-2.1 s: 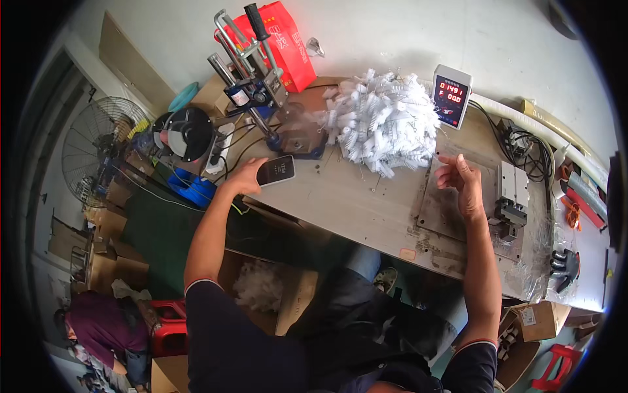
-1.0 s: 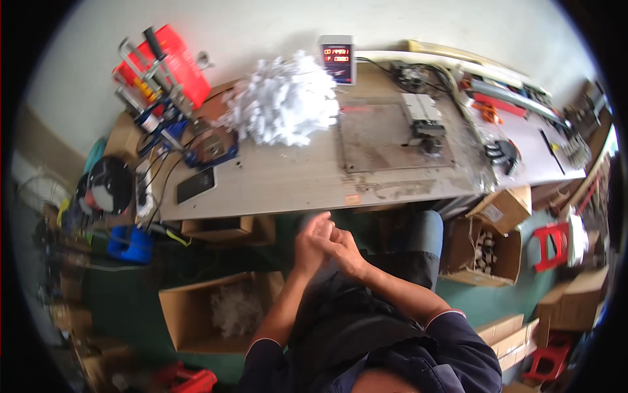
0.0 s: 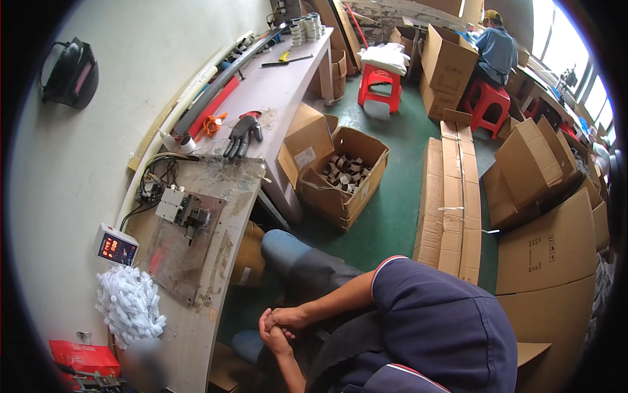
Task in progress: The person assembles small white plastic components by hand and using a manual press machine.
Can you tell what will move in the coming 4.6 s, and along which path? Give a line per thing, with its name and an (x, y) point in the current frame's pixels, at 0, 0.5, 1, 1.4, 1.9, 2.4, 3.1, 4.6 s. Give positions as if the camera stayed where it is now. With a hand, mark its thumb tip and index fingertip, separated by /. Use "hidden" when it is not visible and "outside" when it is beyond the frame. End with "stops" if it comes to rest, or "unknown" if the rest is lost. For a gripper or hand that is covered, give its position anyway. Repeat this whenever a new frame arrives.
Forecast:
small white wire brush: hidden hidden hidden hidden hidden hidden (146, 268) (202, 218)
left hand: (275, 319)/(272, 311) (269, 321)/(267, 314) (270, 319)/(267, 312) (277, 317)/(274, 310) (283, 312)/(278, 304) (179, 335)/(180, 334) (171, 321)/(171, 322) (178, 283)/(178, 282)
right hand: (266, 328)/(272, 332) (266, 330)/(270, 335) (268, 326)/(269, 329) (269, 326)/(273, 333) (273, 319)/(278, 323) (207, 289)/(213, 287) (142, 271)/(147, 270) (213, 221)/(217, 220)

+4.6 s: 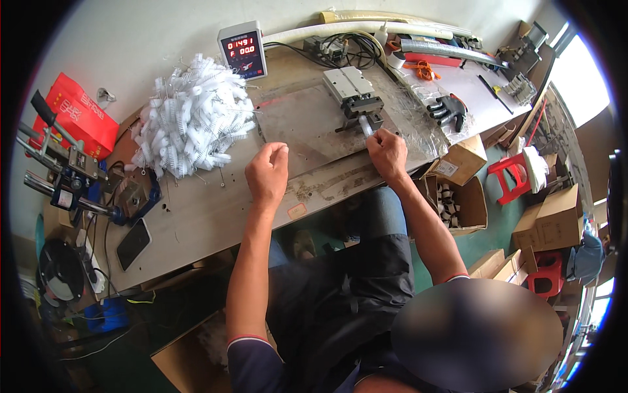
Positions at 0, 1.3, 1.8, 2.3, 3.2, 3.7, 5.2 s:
small white wire brush: (365, 126) (373, 121) (367, 120) (357, 123) (349, 136) (298, 134) (225, 148)
left hand: (283, 147)/(282, 146) (284, 150)/(279, 145) (340, 132)/(335, 123) (337, 139)/(338, 134) (336, 144)/(337, 139) (300, 146)/(295, 137) (237, 155)/(215, 139)
right hand: (373, 139)/(373, 141) (373, 126)/(374, 133) (373, 131)/(375, 128) (371, 126)/(373, 127) (360, 134)/(356, 137) (353, 137)/(352, 141) (378, 156)/(380, 159)

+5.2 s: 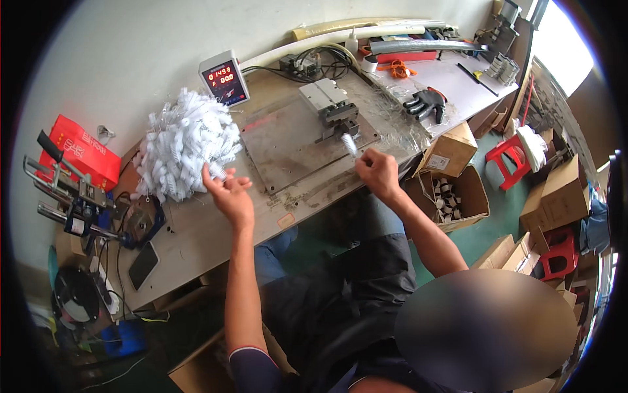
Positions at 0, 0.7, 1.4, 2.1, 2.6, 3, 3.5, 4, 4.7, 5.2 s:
small white wire brush: (217, 172) (252, 146) (254, 146) (302, 145) (315, 155) (316, 166) (339, 166) (224, 179) (214, 179) (220, 174)
small white wire brush: (348, 143) (344, 133) (345, 133) (349, 129) (332, 137) (337, 149) (338, 155) hidden hidden hidden
left hand: (229, 177)/(208, 165) (260, 158)/(248, 143) (261, 158)/(252, 143) (308, 147)/(299, 140) (309, 156)/(309, 150) (306, 163)/(314, 155) (326, 164)/(328, 157) (227, 178)/(218, 173) (218, 180)/(204, 178) (224, 180)/(209, 176)
right hand: (359, 161)/(362, 163) (354, 148)/(358, 151) (353, 144)/(358, 148) (349, 139)/(352, 146) (351, 140)/(350, 139) (344, 143)/(339, 141) (343, 151)/(340, 148) (307, 151)/(311, 152) (229, 173)/(240, 167) (268, 167)/(269, 165)

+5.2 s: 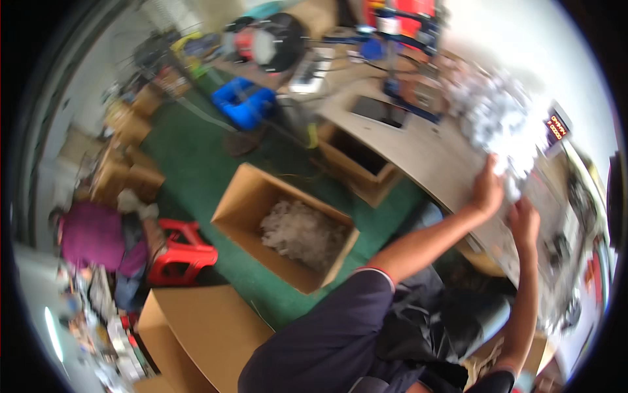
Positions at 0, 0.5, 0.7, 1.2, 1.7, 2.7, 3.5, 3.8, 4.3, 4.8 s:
small white wire brush: (499, 164) (484, 158) (483, 158) (479, 155) (488, 167) (515, 197) (528, 217) (546, 242) (536, 223) (532, 218)
small white wire brush: (515, 194) (508, 191) (504, 190) (501, 197) (543, 249) (549, 253) (550, 254) (550, 251) (548, 229) (545, 228)
left hand: (495, 170)/(495, 154) (486, 159)/(486, 154) (487, 159)/(485, 152) (483, 156)/(480, 151) (493, 169)/(492, 162) (513, 199)/(518, 191) (525, 219)/(529, 211) (541, 242)/(547, 234) (535, 229)/(535, 227) (534, 232)/(531, 235)
right hand: (515, 204)/(516, 204) (518, 192)/(516, 184) (514, 188)/(508, 182) (512, 207)/(513, 205) (537, 262)/(535, 265) (544, 263)/(542, 265) (546, 256)/(543, 262) (546, 255)/(542, 260) (548, 254)/(545, 258) (546, 250)/(544, 255)

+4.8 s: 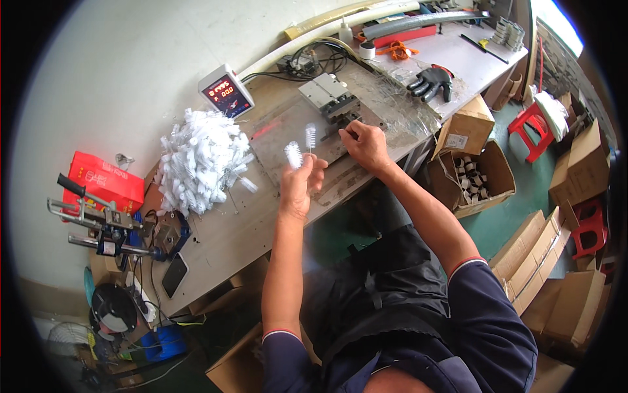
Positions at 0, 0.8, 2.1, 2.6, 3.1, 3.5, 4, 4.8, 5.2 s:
small white wire brush: (293, 155) (246, 172) (237, 184) (236, 187) (238, 186) (236, 187) (296, 149) (307, 145) (309, 148)
small white wire brush: (248, 184) hidden (350, 129) (345, 126) (345, 124) (348, 121) (351, 120) (327, 125) (339, 131)
left hand: (309, 155)/(314, 157) (252, 179)/(236, 174) (242, 183)/(234, 177) (242, 186)/(238, 178) (243, 186)/(239, 178) (242, 187)/(238, 181) (296, 156)/(291, 149) (310, 154)/(305, 149) (320, 153)/(323, 157)
right hand: (342, 132)/(348, 134) (289, 152)/(280, 149) (360, 139)/(367, 142) (359, 133)/(364, 136) (360, 130)/(364, 133) (353, 127)/(361, 131) (350, 128)/(358, 134) (354, 122)/(357, 124) (346, 127)/(343, 127)

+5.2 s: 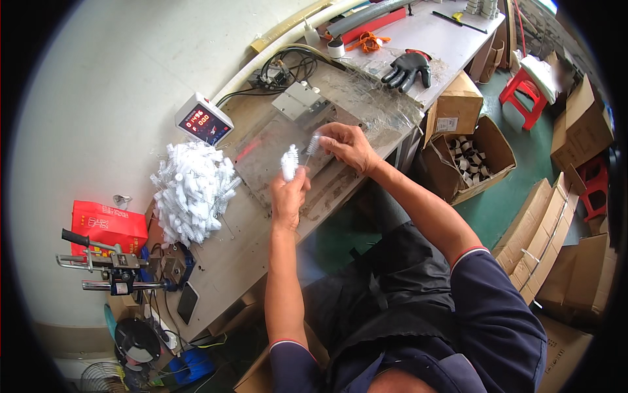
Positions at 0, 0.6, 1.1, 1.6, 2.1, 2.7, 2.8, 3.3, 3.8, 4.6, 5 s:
small white wire brush: (289, 164) (325, 150) (211, 220) (212, 216) (219, 207) (221, 207) (221, 206) (224, 205) (228, 203) (226, 204) (284, 170)
small white wire brush: hidden hidden hidden (236, 190) (279, 173) (279, 184) (281, 174) (335, 133) (332, 127) stops
left hand: (301, 167)/(306, 170) (329, 157)/(327, 158) (212, 206)/(208, 206) (208, 206)/(204, 208) (215, 198)/(209, 199) (219, 198)/(215, 199) (219, 198)/(216, 199) (225, 196)/(222, 198) (229, 194)/(224, 195) (229, 195)/(225, 194) (285, 170)/(277, 167)
right hand: (322, 136)/(320, 135) (326, 147)/(330, 150) (291, 166)/(293, 162) (246, 191)/(242, 184) (279, 179)/(278, 170) (291, 177)/(294, 175) (297, 174)/(300, 172) (344, 141)/(349, 141) (340, 136)/(344, 136) (333, 133)/(341, 134) (329, 136)/(338, 138)

